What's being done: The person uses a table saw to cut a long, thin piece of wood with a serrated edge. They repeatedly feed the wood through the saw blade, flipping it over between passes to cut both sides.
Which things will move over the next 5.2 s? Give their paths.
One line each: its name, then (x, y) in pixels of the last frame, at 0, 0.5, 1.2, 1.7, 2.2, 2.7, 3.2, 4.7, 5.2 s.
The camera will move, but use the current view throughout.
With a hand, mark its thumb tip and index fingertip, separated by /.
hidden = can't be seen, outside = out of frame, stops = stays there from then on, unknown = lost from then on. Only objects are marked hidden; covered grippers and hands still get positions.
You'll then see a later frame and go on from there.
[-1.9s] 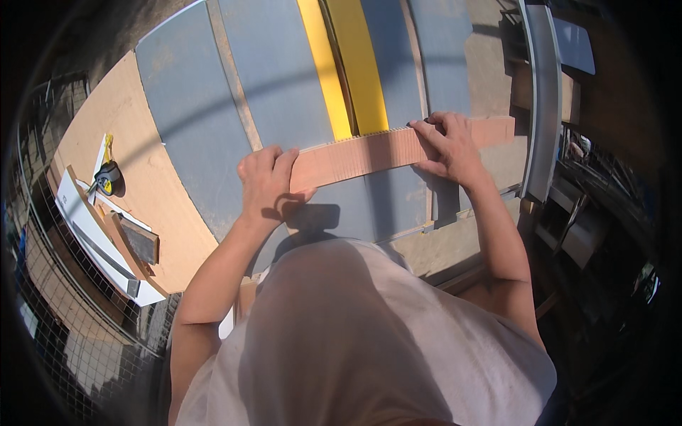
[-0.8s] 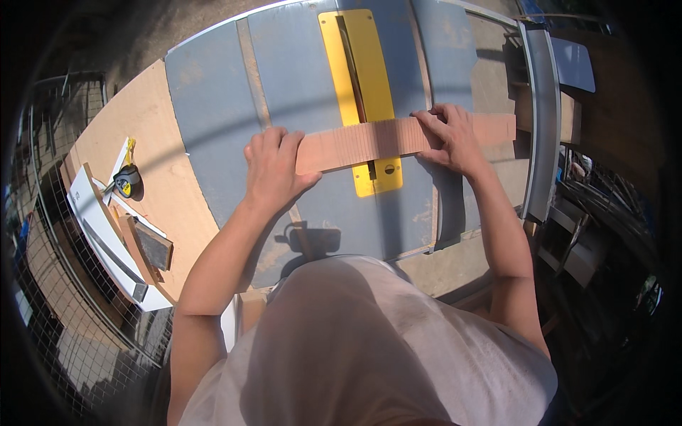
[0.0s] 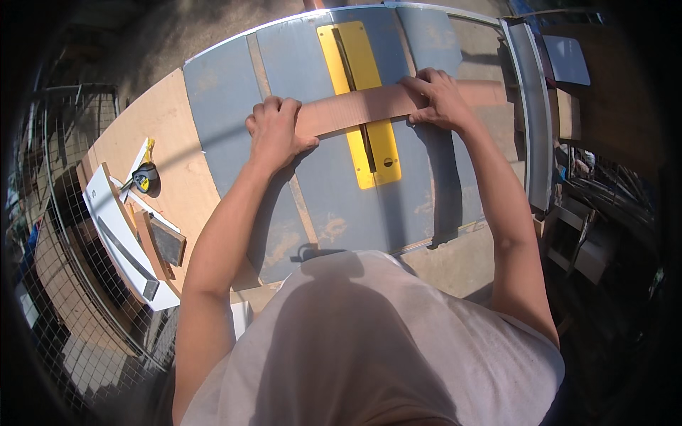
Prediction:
long wooden strip with kerf cuts: (382, 103) (379, 87) (388, 93) (406, 165) (398, 167) (397, 169) (394, 168) (379, 120) (380, 105)
left hand: (313, 143)/(297, 107) (310, 127)/(292, 93) (318, 132)/(303, 93) (342, 199)/(335, 166) (335, 209)/(326, 173) (332, 208)/(324, 170) (330, 204)/(321, 167) (318, 159)/(305, 120) (315, 143)/(301, 105)
right hand: (413, 120)/(403, 78) (410, 103)/(397, 63) (433, 99)/(421, 70) (440, 174)/(433, 144) (419, 179)/(411, 148) (419, 179)/(409, 148) (407, 183)/(403, 145) (398, 137)/(392, 98) (394, 124)/(389, 83)

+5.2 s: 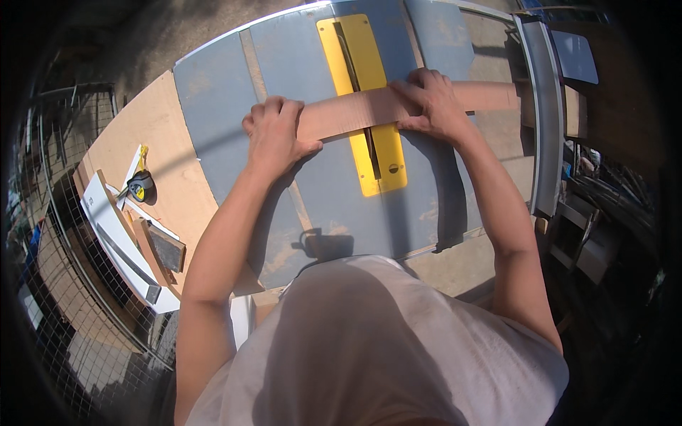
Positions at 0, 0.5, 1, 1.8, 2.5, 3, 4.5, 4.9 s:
long wooden strip with kerf cuts: (385, 105) (385, 92) (381, 58) (416, 169) (403, 170) (399, 162) (389, 105) (386, 87)
left hand: (315, 146)/(300, 106) (311, 134)/(296, 95) (303, 98)/(286, 64) (348, 200)/(340, 171) (340, 208)/(329, 170) (336, 201)/(324, 159) (321, 144)/(306, 106) (316, 127)/(302, 91)
right hand: (399, 125)/(395, 81) (399, 112)/(390, 70) (391, 71)/(379, 34) (438, 176)/(434, 154) (422, 184)/(413, 147) (419, 177)/(412, 139) (408, 123)/(400, 81) (407, 107)/(396, 64)

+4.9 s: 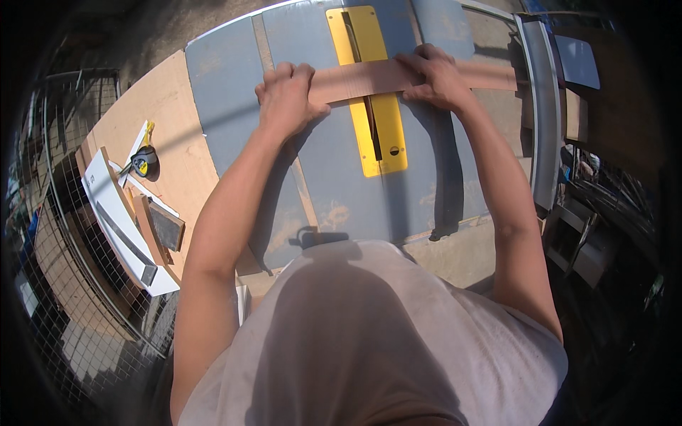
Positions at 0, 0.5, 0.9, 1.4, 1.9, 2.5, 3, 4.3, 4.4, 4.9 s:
long wooden strip with kerf cuts: (390, 75) (388, 50) (398, 54) (414, 145) (405, 155) (400, 147) (398, 138) (396, 89) (394, 84) (392, 65)
left hand: (321, 109)/(309, 75) (320, 81)/(305, 48) (322, 83)/(321, 51) (345, 171)/(341, 141) (340, 186)/(333, 149) (338, 179)/(329, 140) (336, 171)/(326, 130) (327, 121)/(315, 85) (326, 116)/(314, 80) (324, 96)/(309, 62)
right hand: (410, 95)/(400, 54) (402, 64)/(395, 27) (421, 65)/(416, 36) (437, 154)/(433, 131) (425, 169)/(418, 137) (423, 164)/(415, 126) (423, 156)/(413, 118) (413, 104)/(405, 67) (412, 99)/(405, 62) (409, 76)/(401, 41)

